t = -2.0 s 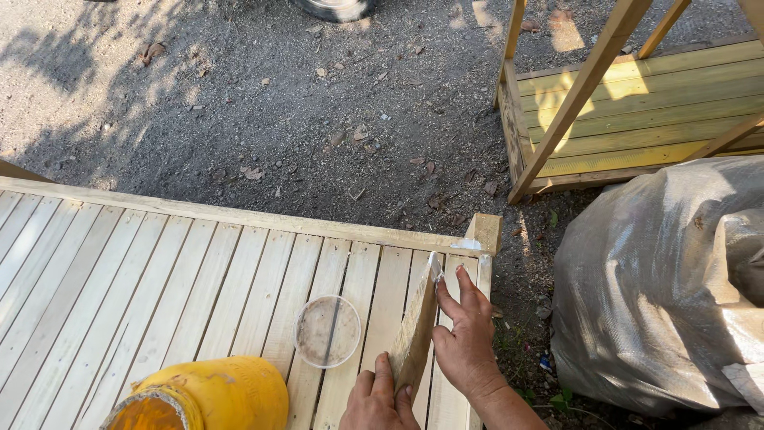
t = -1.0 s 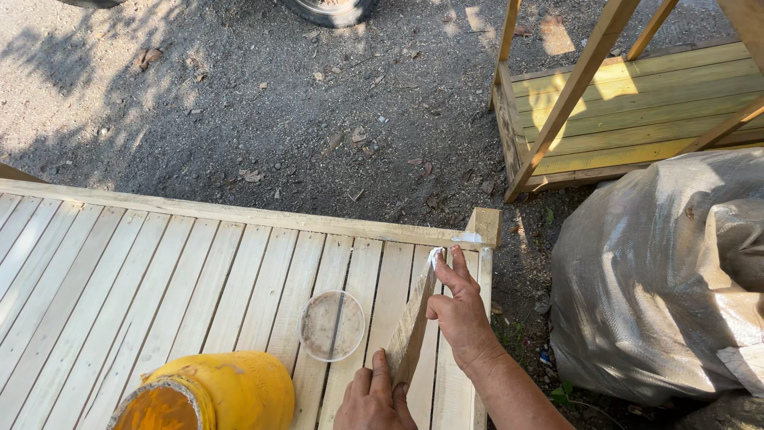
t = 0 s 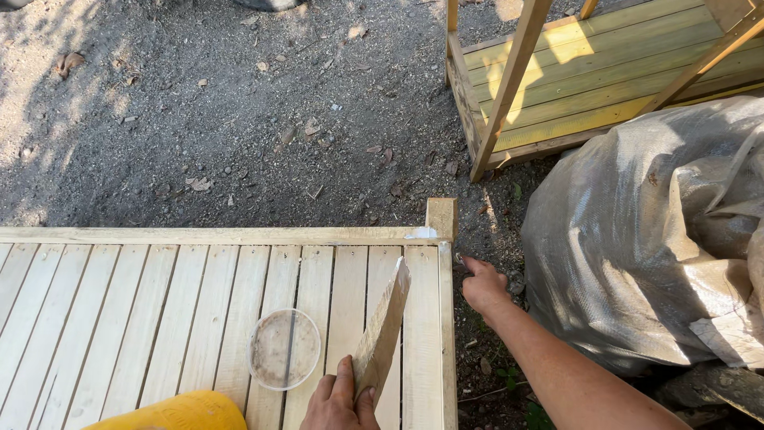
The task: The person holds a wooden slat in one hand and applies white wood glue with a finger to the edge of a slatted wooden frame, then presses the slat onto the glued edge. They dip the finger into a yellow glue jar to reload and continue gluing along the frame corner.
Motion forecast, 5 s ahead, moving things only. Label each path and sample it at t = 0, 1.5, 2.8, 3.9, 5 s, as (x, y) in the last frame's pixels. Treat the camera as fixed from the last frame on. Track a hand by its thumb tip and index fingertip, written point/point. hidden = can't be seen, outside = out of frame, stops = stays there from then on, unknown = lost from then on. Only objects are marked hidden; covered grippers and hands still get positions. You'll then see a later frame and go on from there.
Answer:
left hand: (363, 392)/(340, 358) (365, 394)/(343, 363) (357, 383)/(337, 352) (353, 374)/(332, 343) (350, 382)/(329, 349)
right hand: (471, 284)/(464, 258) (436, 277)/(437, 257) (452, 262)/(437, 255) (468, 268)/(460, 254) (449, 303)/(450, 260)

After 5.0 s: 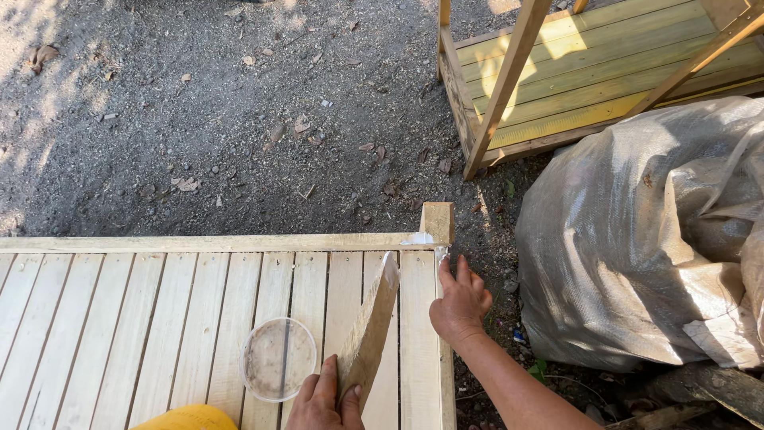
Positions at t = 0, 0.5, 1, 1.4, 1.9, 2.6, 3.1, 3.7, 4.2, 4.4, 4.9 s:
short wooden slat with glue-covered tip: (368, 336) (368, 337) (362, 340) (275, 359) outside outside outside outside outside outside outside
left hand: (349, 389)/(327, 356) (350, 391)/(328, 359) (351, 390)/(321, 358) (292, 420)/(256, 406) outside outside outside outside outside outside outside
right hand: (446, 305)/(446, 262) (446, 296)/(443, 253) (432, 293)/(433, 261) (313, 369)/(341, 288) outside outside outside outside outside outside outside

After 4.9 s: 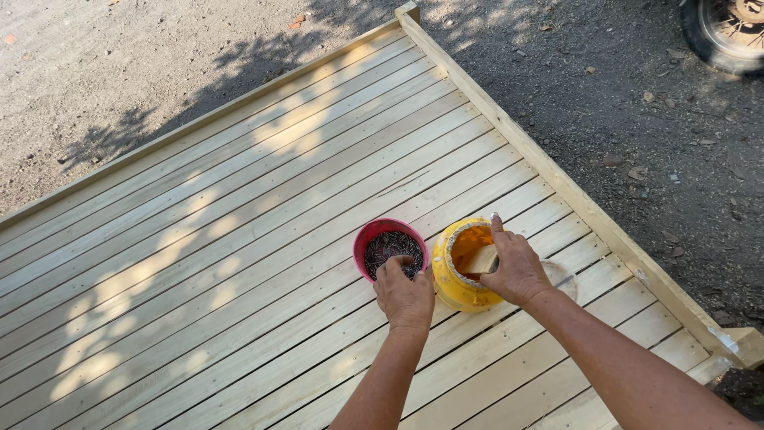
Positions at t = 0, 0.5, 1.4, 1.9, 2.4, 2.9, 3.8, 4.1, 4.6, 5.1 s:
short wooden slat with glue-covered tip: (481, 259) (496, 263) (521, 328) (475, 332) (446, 336) (450, 328) (546, 353) (603, 402) (631, 429) outside
left hand: (421, 274)/(408, 262) (430, 276)/(418, 262) (549, 309)/(521, 317) (498, 329)/(486, 333) (461, 345)/(458, 324) (449, 381)/(434, 307) (513, 392)/(533, 330) outside/(591, 370) outside/(615, 400) outside/(604, 405)
right hand: (482, 278)/(501, 215) (506, 289)/(537, 218) (539, 410)/(571, 345) (595, 292)/(546, 293) (528, 246)/(472, 266) (560, 242)/(507, 254) (699, 313)/(646, 291) outside/(704, 340) outside/(734, 394) outside/(711, 411)

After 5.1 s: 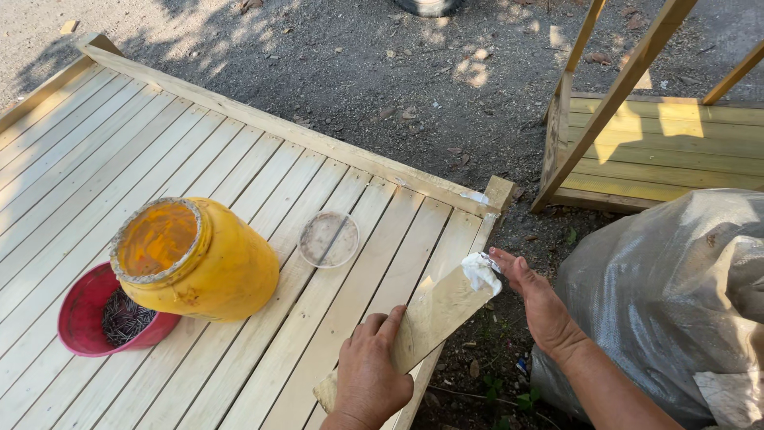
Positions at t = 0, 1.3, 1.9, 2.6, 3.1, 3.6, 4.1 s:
short wooden slat with glue-covered tip: (417, 328) (440, 277) (439, 277) (414, 259) (420, 262) stops
left hand: (395, 379)/(397, 307) (420, 307)/(427, 256) (425, 311)/(429, 257) (406, 291)/(405, 240) (408, 294)/(409, 242) stops
right hand: (523, 256)/(490, 252) (554, 232)/(516, 238) (559, 254)/(519, 251) (501, 241)/(502, 222) (500, 259)/(497, 222) (506, 257)/(500, 225) (495, 263)/(493, 229)

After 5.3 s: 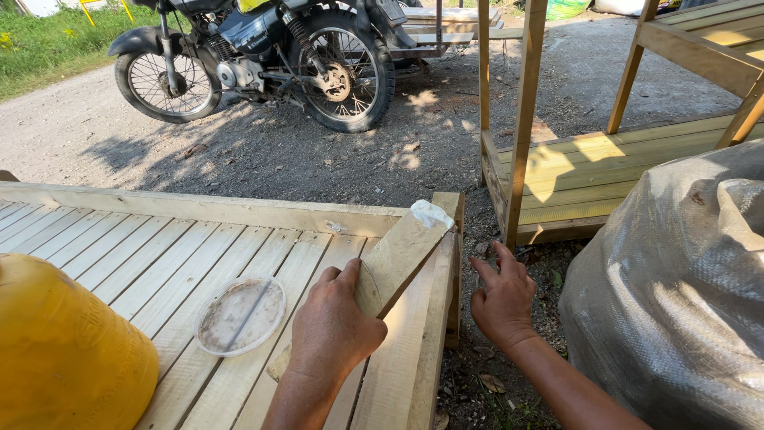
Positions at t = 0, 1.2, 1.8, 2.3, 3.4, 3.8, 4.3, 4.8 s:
short wooden slat with glue-covered tip: (372, 284) (384, 252) stops
left hand: (361, 332)/(350, 263) (378, 304)/(356, 235) (376, 301)/(355, 230) (381, 302)/(357, 231) stops
right hand: (485, 293)/(470, 262) (490, 250)/(445, 241) (491, 248)/(460, 243) (493, 246)/(447, 237) (485, 241)/(452, 239) (476, 246)/(444, 243) (488, 247)/(457, 240) (487, 244)/(453, 239)

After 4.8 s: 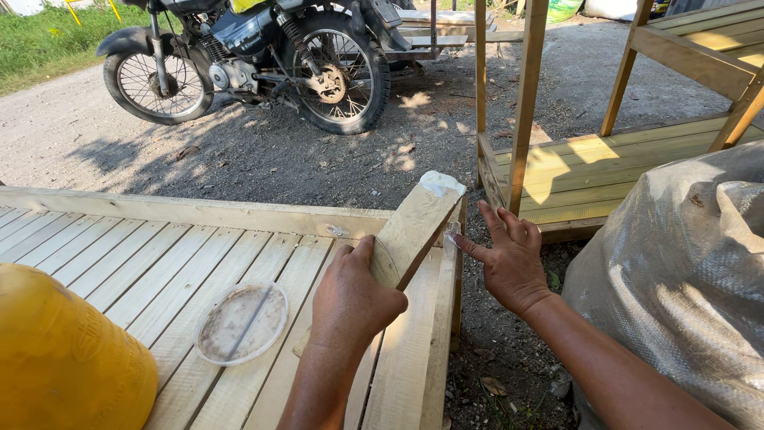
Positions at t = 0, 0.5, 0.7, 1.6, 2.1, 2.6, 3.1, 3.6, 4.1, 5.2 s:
right hand: (489, 248)/(456, 243) (482, 243)/(443, 241) (493, 243)/(443, 241) (499, 231)/(453, 217) (503, 257)/(461, 238) (484, 231)/(445, 229) (483, 245)/(448, 238) (471, 295)/(460, 249) (479, 319)/(458, 275) (495, 243)/(444, 232)

